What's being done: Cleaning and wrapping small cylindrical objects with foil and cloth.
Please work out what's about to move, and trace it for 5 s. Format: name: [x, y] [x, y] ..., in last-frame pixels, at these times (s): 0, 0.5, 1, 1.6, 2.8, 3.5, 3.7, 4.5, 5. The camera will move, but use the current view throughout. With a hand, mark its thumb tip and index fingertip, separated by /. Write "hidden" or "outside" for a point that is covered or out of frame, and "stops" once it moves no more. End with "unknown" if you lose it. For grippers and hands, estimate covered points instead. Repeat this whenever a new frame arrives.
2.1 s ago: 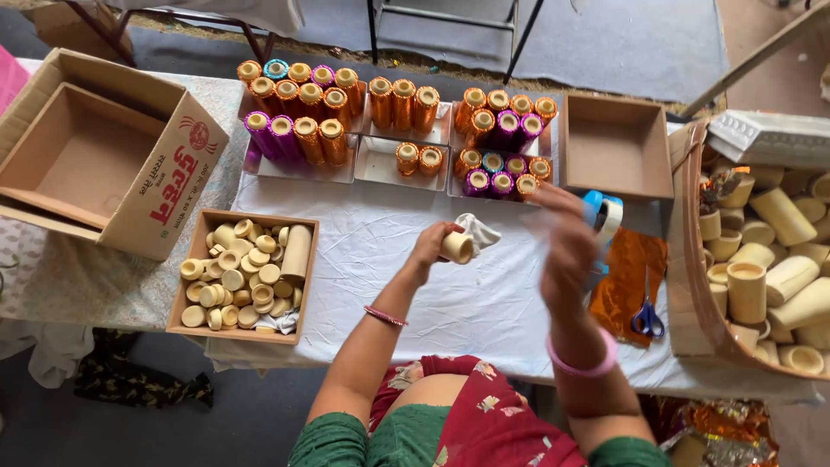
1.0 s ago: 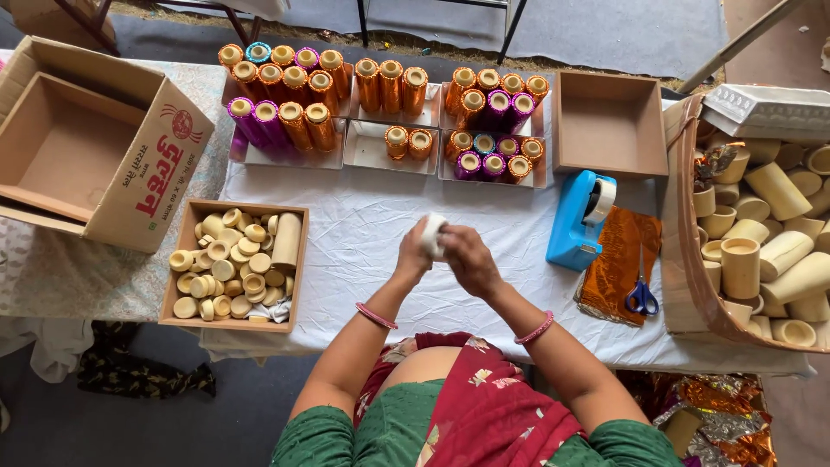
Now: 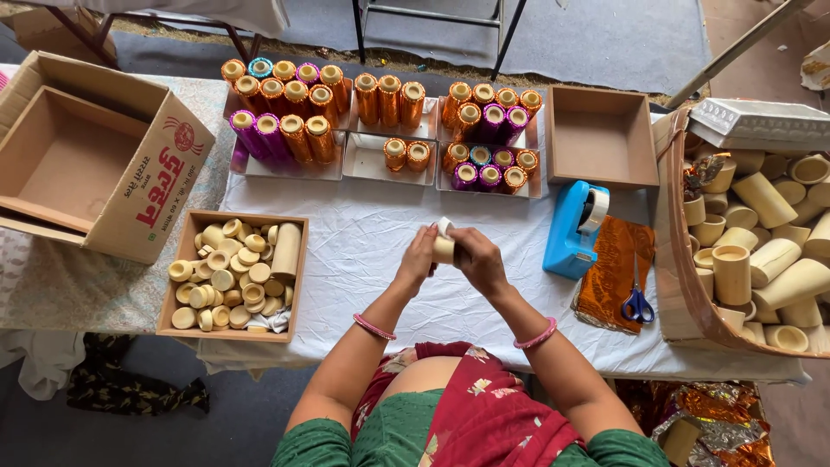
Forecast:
white wiping cloth: [446, 230] [443, 234] [448, 220] [436, 244] [449, 223] [431, 236] [435, 233] [442, 229] [449, 227]
left hand: [437, 229]/[436, 233] [419, 219]/[431, 234] [458, 247]/[433, 219] [428, 238]/[439, 240] [426, 221]/[427, 225] [422, 232]/[433, 240] [421, 227]/[429, 230] [428, 223]/[438, 234] [430, 223]/[440, 232]
right hand: [455, 243]/[449, 232] [444, 257]/[447, 244] [457, 236]/[461, 222] [435, 264]/[431, 251] [451, 234]/[444, 227] [443, 256]/[433, 236] [447, 250]/[441, 237] [456, 240]/[449, 227] [456, 241]/[449, 229]

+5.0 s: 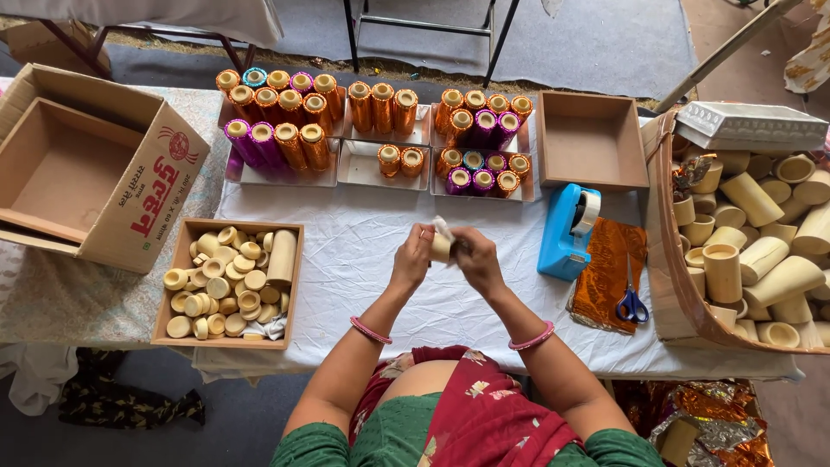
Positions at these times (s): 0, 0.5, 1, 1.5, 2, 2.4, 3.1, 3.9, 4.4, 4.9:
small wooden cylinder: [441, 246] [444, 242] [450, 237] [443, 245] [432, 245] [429, 245] [445, 256] [449, 261] [429, 254] [447, 241]
white wiping cloth: [445, 232] [455, 255] [459, 237] [452, 233] [449, 231] [433, 234] [441, 234] [445, 237] [440, 245] [455, 266]
left hand: [426, 228]/[436, 237] [431, 226]/[439, 235] [456, 253]/[446, 223] [449, 249]/[436, 244] [448, 262]/[431, 233] [442, 250]/[431, 231] [449, 268]/[443, 241] [455, 275]/[449, 248] [420, 234]/[436, 251] [446, 250]/[432, 230]
right hand: [452, 245]/[445, 234] [455, 240]/[451, 234] [467, 230]/[454, 232] [452, 236]/[447, 229] [450, 248]/[445, 233] [442, 251]/[439, 230] [451, 235]/[439, 227] [456, 232]/[445, 233] [444, 266]/[440, 245] [450, 248]/[439, 244]

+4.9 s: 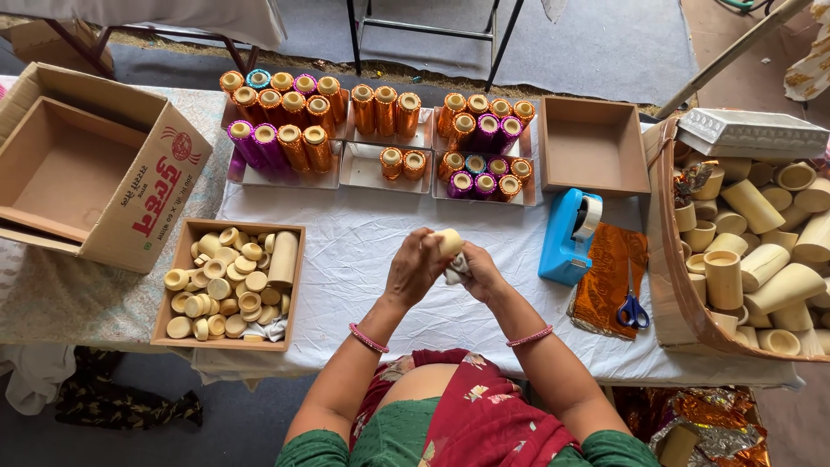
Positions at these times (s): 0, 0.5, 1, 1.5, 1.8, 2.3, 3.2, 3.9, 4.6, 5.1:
small wooden cylinder: [447, 244] [429, 249] [451, 248] [438, 247] [438, 246] [439, 247] [430, 260] [440, 250] [441, 253] [445, 262]
white wiping cloth: [455, 269] [442, 248] [454, 248] [447, 238] [451, 241] [449, 240] [434, 248] [450, 251] [453, 239] [454, 246]
left hand: [447, 253]/[433, 233] [418, 231]/[430, 253] [454, 254]/[444, 236] [431, 242]/[433, 243] [437, 239]/[434, 234] [435, 239]/[435, 237] [421, 240]/[432, 244] [430, 239]/[430, 236] [449, 264]/[441, 231] [448, 269]/[447, 241]
right hand: [450, 250]/[439, 246] [436, 270]/[437, 253] [456, 234]/[450, 235] [439, 253]/[443, 238] [447, 241]/[444, 238] [449, 240]/[442, 235] [427, 282]/[427, 262] [448, 245]/[441, 239] [439, 263]/[446, 248] [454, 233]/[443, 239]

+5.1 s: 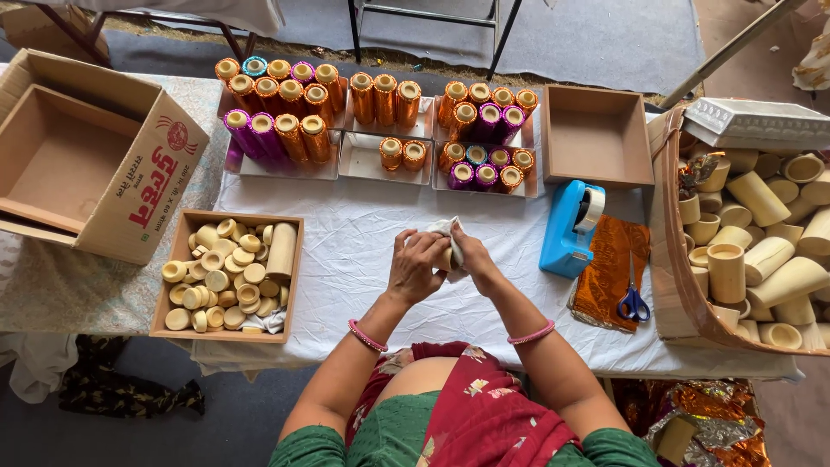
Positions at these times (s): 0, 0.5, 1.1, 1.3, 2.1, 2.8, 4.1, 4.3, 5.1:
small wooden cylinder: [445, 257] [441, 253] [437, 254] [461, 266] [439, 247] [451, 260] [443, 263] [456, 270] [458, 269]
white wiping cloth: [454, 241] [440, 226] [433, 233] [462, 254] [449, 242] [453, 246] [450, 251] [463, 249] [466, 242]
left hand: [447, 264]/[447, 236] [442, 244]/[435, 240] [428, 240]/[438, 249] [457, 257]/[448, 245] [441, 243]/[438, 238] [458, 273]/[446, 256] [456, 275]/[439, 249] [461, 289]/[449, 239] [461, 284]/[460, 255]
right hand: [454, 228]/[443, 234] [459, 232]/[447, 223] [447, 251]/[444, 231] [456, 246]/[456, 238] [451, 239]/[442, 236] [454, 239]/[443, 250] [464, 241]/[453, 244] [461, 240]/[459, 247] [468, 235]/[458, 236]

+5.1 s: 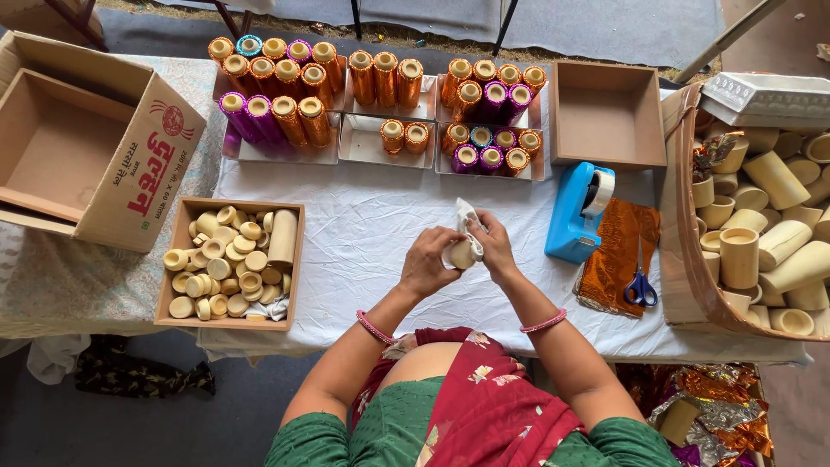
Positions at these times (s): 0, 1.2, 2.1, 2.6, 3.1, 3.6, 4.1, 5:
small wooden cylinder: [460, 254] [442, 241] [449, 239] [430, 246] [431, 247] [436, 247] [436, 248] [444, 249]
white wiping cloth: [468, 226] [450, 232] [459, 235] [444, 231] [442, 227] [457, 226] [454, 220] [452, 218]
left hand: [463, 269]/[462, 240] [436, 226]/[438, 230] [446, 241]/[444, 228] [441, 258]/[431, 235] [444, 258]/[430, 236] [448, 259]/[433, 234] [449, 261]/[434, 242] [443, 243]/[427, 229]
right hand: [470, 219]/[460, 220] [458, 241]/[448, 223] [465, 228]/[460, 225] [451, 244]/[445, 233] [447, 247]/[440, 236] [451, 248]/[445, 239] [451, 249]/[443, 236] [456, 243]/[449, 227]

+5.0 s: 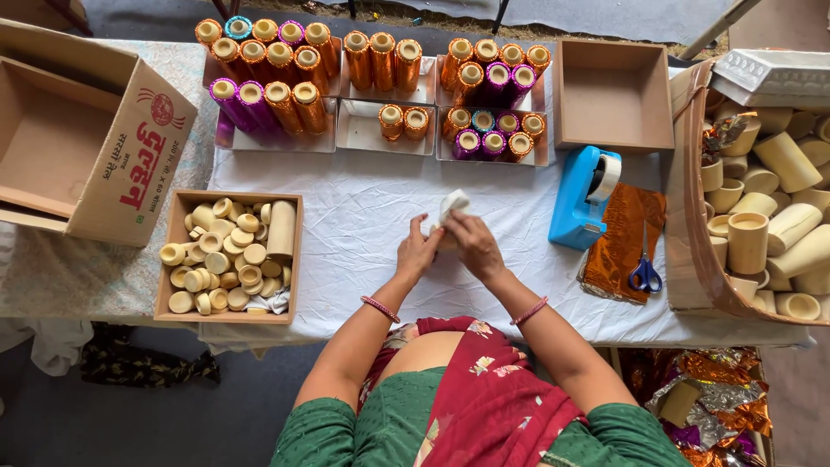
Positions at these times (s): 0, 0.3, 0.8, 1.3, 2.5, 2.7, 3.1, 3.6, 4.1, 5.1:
white wiping cloth: [453, 209] [450, 208] [455, 209] [463, 206] [451, 217] [453, 214] [446, 219] [443, 219] [447, 214] [432, 220]
left hand: [443, 234]/[427, 220] [432, 226]/[432, 233] [460, 246]/[445, 220] [440, 224]/[443, 222] [445, 236]/[436, 221] [447, 244]/[433, 213] [451, 244]/[434, 215] [423, 224]/[436, 232] [447, 243]/[432, 217] [422, 223]/[436, 240]
right hand: [457, 234]/[450, 218] [458, 235]/[451, 216] [463, 225]/[457, 214] [461, 226]/[457, 216] [455, 231]/[450, 222] [450, 236]/[443, 225] [457, 240]/[446, 228] [453, 235]/[443, 223] [457, 232]/[452, 222] [449, 239]/[437, 229]

